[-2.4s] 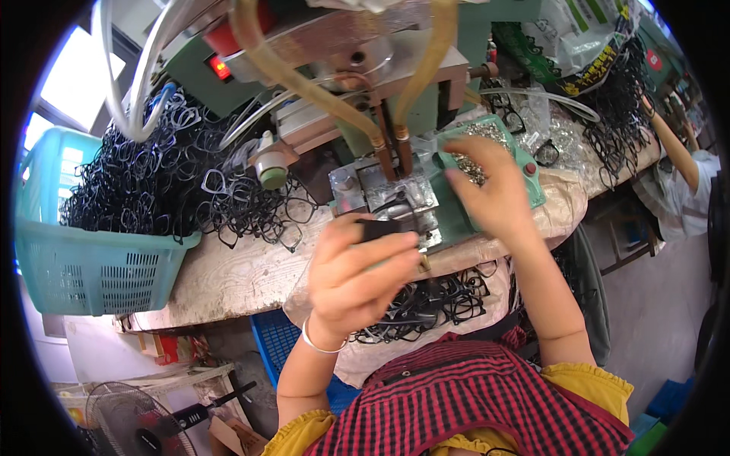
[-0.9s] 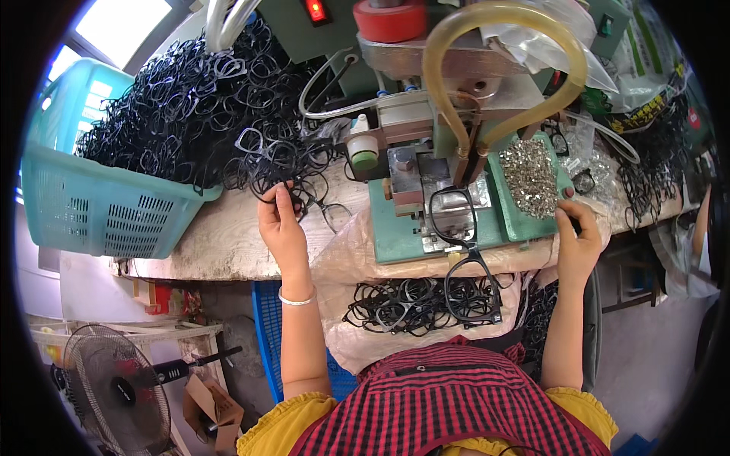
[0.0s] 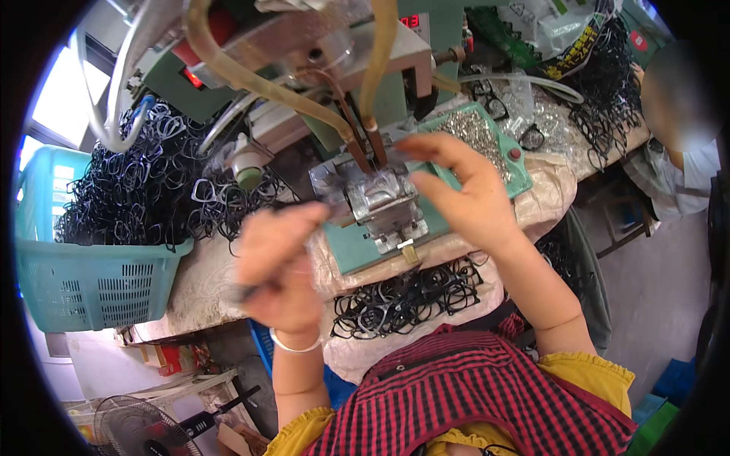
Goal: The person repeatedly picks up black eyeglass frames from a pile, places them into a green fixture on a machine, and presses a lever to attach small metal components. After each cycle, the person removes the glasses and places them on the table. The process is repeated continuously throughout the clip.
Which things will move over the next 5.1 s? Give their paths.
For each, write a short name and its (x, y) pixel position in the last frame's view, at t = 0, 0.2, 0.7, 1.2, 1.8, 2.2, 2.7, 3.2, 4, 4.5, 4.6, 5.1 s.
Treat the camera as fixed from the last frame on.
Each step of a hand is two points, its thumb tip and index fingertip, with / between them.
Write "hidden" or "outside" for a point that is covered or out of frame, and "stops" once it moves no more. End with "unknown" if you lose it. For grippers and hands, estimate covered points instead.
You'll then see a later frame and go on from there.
black eyeglass frame: (279, 234) (398, 247) (395, 250) (395, 250) (395, 250) hidden hidden hidden hidden hidden hidden hidden
black eyeglass frame: hidden hidden hidden hidden (246, 224) (231, 254) (232, 187) (395, 242) (397, 250) stops
black eyeglass frame: hidden hidden hidden hidden hidden hidden hidden hidden hidden hidden (221, 208) (217, 234)
left hand: (285, 244)/(294, 224) (407, 253)/(415, 243) (250, 411)/(225, 416) unknown
right hand: (417, 183)/(405, 148) (479, 161)/(480, 150) (480, 147)/(481, 143) (470, 145)/(470, 138) (409, 170)/(407, 159) (402, 162)/(399, 151) (385, 182)/(395, 142) (474, 150)/(474, 140) (465, 127)/(459, 120) (495, 180)/(492, 171) (449, 170)/(444, 160) (382, 179)/(390, 139)

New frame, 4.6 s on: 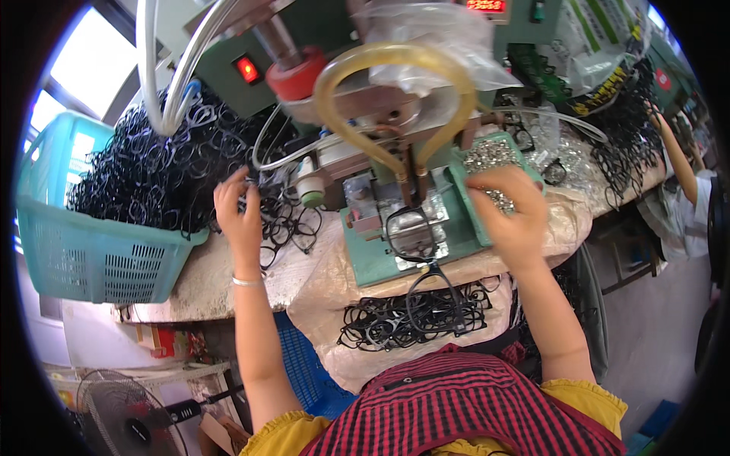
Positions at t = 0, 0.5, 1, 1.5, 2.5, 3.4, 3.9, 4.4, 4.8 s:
black eyeglass frame: (249, 201) (252, 229) (427, 259) (430, 268) (430, 268) hidden hidden hidden hidden
black eyeglass frame: hidden hidden hidden hidden (305, 237) (427, 261) (428, 264) stops
left hand: (254, 189)/(252, 188) (233, 251)/(239, 233) (424, 280)/(434, 269) (259, 300)/(248, 289) (292, 225)/(293, 233) (429, 275)/(435, 267) (263, 293)/(266, 281) (299, 224)/(306, 214) (267, 210)/(269, 205)
right hand: (482, 197)/(478, 188) (421, 199)/(432, 161) (497, 191)/(499, 181) (541, 179)/(536, 168) (447, 183)/(445, 173) (498, 191)/(501, 182) (524, 183)/(525, 176) (512, 202)/(512, 193) (473, 202)/(472, 192)

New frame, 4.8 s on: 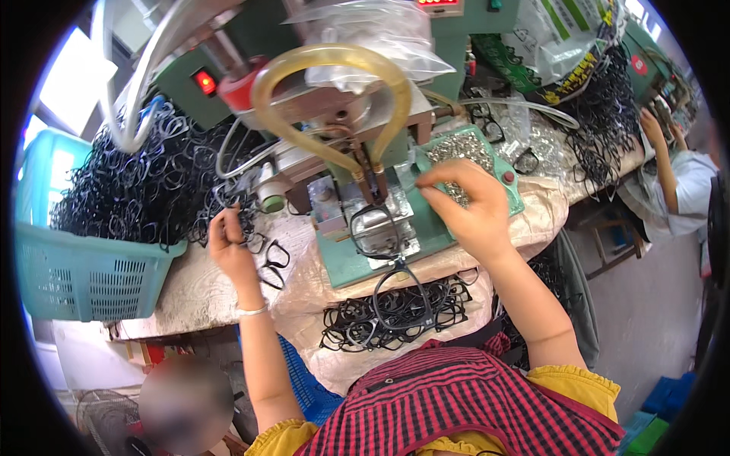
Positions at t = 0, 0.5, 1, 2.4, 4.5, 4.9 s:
black eyeglass frame: (242, 228) (208, 241) (225, 211) (264, 249) (392, 263) (392, 263)
black eyeglass frame: hidden hidden hidden hidden (243, 258) (254, 234)
left hand: (237, 218)/(239, 213) (201, 247)/(202, 238) (211, 245)/(217, 213) (237, 254)/(241, 240) (226, 230)/(226, 228) (247, 227)/(252, 223)
right hand: (435, 194)/(433, 184) (383, 191)/(394, 151) (384, 193)/(389, 155) (389, 189)/(388, 181) (485, 200)/(484, 191) (393, 189)/(401, 159)

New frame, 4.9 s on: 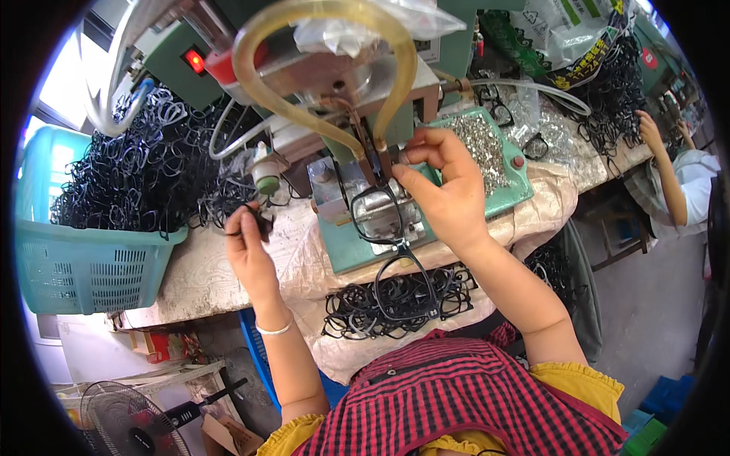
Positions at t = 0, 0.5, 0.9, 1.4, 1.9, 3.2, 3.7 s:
black eyeglass frame: (255, 221) (380, 243) (395, 248) (414, 246) (414, 246) hidden hidden
clear eyeglass frame: hidden hidden hidden hidden (247, 207) (425, 249) (422, 239)
left hand: (246, 214)/(252, 210) (378, 260)/(383, 247) (401, 259)/(407, 250) (230, 202)/(226, 195) (258, 223)/(254, 205) (407, 265)/(415, 245) (201, 224)/(192, 218)
right hand: (398, 173)/(406, 141) (450, 162)/(451, 125) (429, 175)/(427, 170) (468, 162)/(469, 152) (510, 194)/(511, 187) (478, 164)/(481, 155) (499, 148)/(495, 137)

